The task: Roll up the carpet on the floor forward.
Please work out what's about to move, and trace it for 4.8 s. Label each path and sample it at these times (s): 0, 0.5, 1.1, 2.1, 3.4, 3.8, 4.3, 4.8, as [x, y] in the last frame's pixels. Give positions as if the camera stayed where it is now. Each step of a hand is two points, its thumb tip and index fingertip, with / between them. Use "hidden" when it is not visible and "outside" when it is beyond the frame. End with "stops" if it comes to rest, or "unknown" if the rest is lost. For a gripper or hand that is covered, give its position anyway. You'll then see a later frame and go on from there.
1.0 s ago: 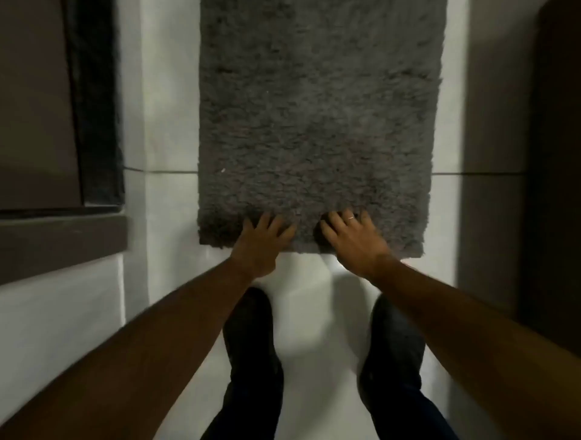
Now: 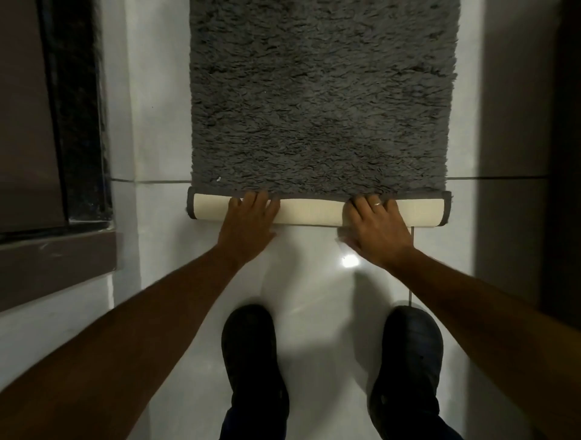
gray shaggy carpet with cream backing: [321, 113] [316, 126] [315, 125] [316, 124] [327, 174] [328, 165] [340, 234] [340, 248]
left hand: [274, 233]/[268, 204] [269, 248]/[272, 233] [303, 252]/[281, 191] [307, 247]/[294, 180] [309, 265]/[299, 191] [286, 228]/[281, 177] [296, 265]/[300, 187] [304, 283]/[298, 229]
right hand: [348, 234]/[358, 208] [356, 242]/[354, 224] [329, 238]/[345, 186] [322, 235]/[338, 187] [334, 234]/[351, 185] [338, 220]/[357, 175] [349, 245]/[361, 180] [343, 264]/[330, 208]

